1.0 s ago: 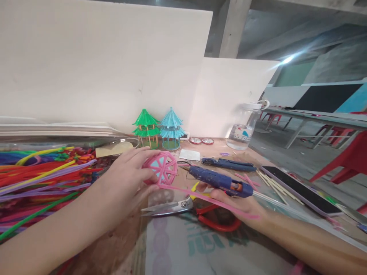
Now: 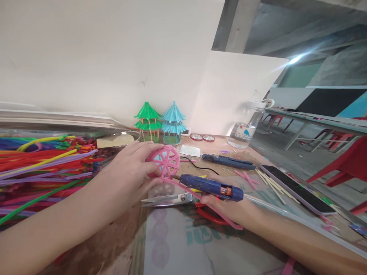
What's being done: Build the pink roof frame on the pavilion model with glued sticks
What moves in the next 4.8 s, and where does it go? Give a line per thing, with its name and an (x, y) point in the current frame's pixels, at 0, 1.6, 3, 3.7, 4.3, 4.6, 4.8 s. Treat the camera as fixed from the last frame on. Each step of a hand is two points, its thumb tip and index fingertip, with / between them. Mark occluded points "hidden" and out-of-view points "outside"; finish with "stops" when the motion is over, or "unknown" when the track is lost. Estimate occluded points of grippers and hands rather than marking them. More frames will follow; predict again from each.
pink pavilion model: (164, 163) (162, 164) (157, 162) (154, 161) (161, 162) stops
blue hot glue gun: (212, 188) hidden (198, 132) (200, 139) stops
left hand: (164, 174)/(157, 180) (161, 174)/(157, 180) (158, 169)/(152, 177) (156, 164)/(148, 173) (164, 174)/(156, 181) (162, 172)/(156, 177) (162, 171)/(156, 177)

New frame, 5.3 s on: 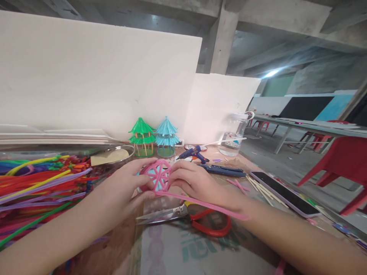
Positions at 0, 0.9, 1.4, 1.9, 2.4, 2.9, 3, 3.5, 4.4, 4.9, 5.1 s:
pink pavilion model: (156, 177) (151, 175) (150, 170) (138, 158) (131, 151) (131, 151) (134, 153) (142, 159) (146, 166) (149, 170) (153, 173)
short pink pipe cleaner offcut: (181, 199) (181, 199) (181, 199) (178, 173) (229, 223) hidden hidden hidden hidden hidden hidden
left hand: (158, 189)/(154, 194) (156, 179)/(146, 184) (152, 176)/(144, 179) (140, 160)/(133, 165) (135, 156)/(126, 158) (133, 154)/(123, 157) (138, 158)/(126, 162) (145, 171)/(138, 173) (148, 175)/(141, 178) (152, 176)/(144, 180) (153, 182)/(149, 186)
right hand: (172, 179)/(167, 187) (223, 150)/(214, 150) (167, 194)/(168, 194) (174, 171)/(179, 177) (216, 204)/(221, 214) (226, 179)/(227, 179) (213, 159)/(220, 169) (145, 167)/(150, 168) (232, 129)/(233, 132) (216, 138)/(215, 147) (194, 160)/(200, 166)

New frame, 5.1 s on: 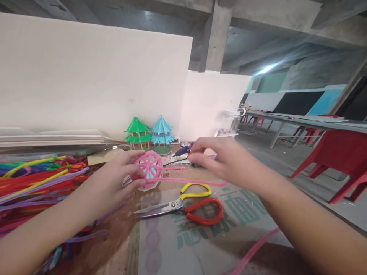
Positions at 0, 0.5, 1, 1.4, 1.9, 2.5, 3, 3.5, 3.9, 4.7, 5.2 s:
pink pavilion model: (149, 170) (153, 174) (153, 175) (154, 176) (154, 175) (149, 173) (148, 173) (145, 174) (142, 174) (146, 173) (147, 173)
left hand: (148, 178)/(145, 182) (153, 185)/(155, 185) (151, 185)/(156, 186) (151, 184)/(157, 188) (154, 183)/(156, 185) (150, 175)/(143, 184) (151, 173)/(147, 181) (148, 171)/(144, 180) (144, 165)/(137, 179) (148, 167)/(143, 158) (150, 171)/(147, 160)
right hand: (185, 156)/(191, 162) (176, 178)/(166, 185) (171, 177)/(162, 183) (171, 177)/(163, 185) (170, 179)/(161, 186) (164, 182)/(167, 180) (157, 178)/(161, 177) (163, 188)/(173, 194) (250, 139)/(243, 152) (166, 172)/(163, 165) (160, 174)/(162, 177)

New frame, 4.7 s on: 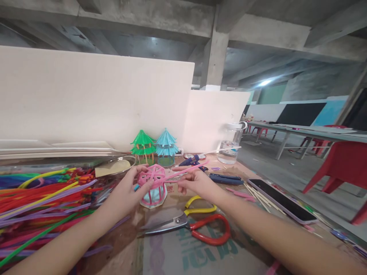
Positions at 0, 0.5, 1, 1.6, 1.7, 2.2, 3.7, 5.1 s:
pink pavilion model: (153, 186) (154, 186) (153, 185) (152, 185) (151, 186) (153, 171) stops
left hand: (154, 180)/(149, 170) (157, 184)/(153, 172) (155, 180)/(150, 170) (153, 177)/(148, 169) (153, 176)/(148, 170) (173, 192)/(167, 186) (175, 174)/(183, 176) (200, 179)/(194, 192)
right hand: (172, 185)/(169, 177) (166, 187)/(168, 190) (170, 187)/(167, 181) (188, 167)/(191, 172) (201, 153)/(206, 160) (188, 125)/(184, 145) (200, 163)/(175, 187) (190, 176)/(187, 179)

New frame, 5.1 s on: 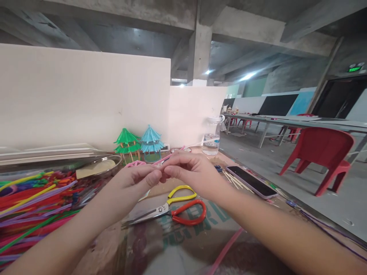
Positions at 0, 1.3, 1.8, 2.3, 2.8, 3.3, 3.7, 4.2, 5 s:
pink pavilion model: (136, 168) (136, 168) (136, 168) (134, 184) (141, 184) (143, 183) (142, 184) (141, 180) (140, 186)
left hand: (168, 171)/(169, 184) (171, 184)/(156, 188) (117, 145)/(118, 158) (139, 187)/(133, 158) (139, 193)/(141, 163) (143, 195)/(144, 168) (139, 184)/(144, 168) (139, 185)/(140, 170) (136, 176)/(132, 177)
right hand: (161, 169)/(159, 173) (160, 183)/(142, 178) (240, 219)/(253, 265) (147, 178)/(145, 176) (154, 183)/(150, 185) (158, 182)/(150, 189) (158, 183)/(150, 190) (157, 191)/(150, 195) (157, 181)/(146, 184)

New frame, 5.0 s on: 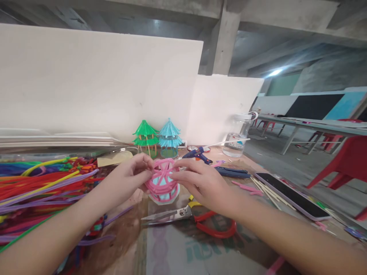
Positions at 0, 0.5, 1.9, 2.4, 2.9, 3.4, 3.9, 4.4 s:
left hand: (159, 170)/(153, 170) (161, 176)/(156, 181) (164, 178)/(165, 192) (162, 180)/(166, 188) (163, 180)/(166, 190) (164, 179)/(169, 184) (160, 181)/(164, 179) (157, 179)/(161, 182)
right hand: (181, 179)/(169, 180) (178, 184)/(167, 188) (182, 185)/(168, 191) (182, 185)/(166, 190) (181, 186)/(166, 192) (180, 185)/(170, 190) (180, 179)/(170, 185) (176, 178)/(167, 182)

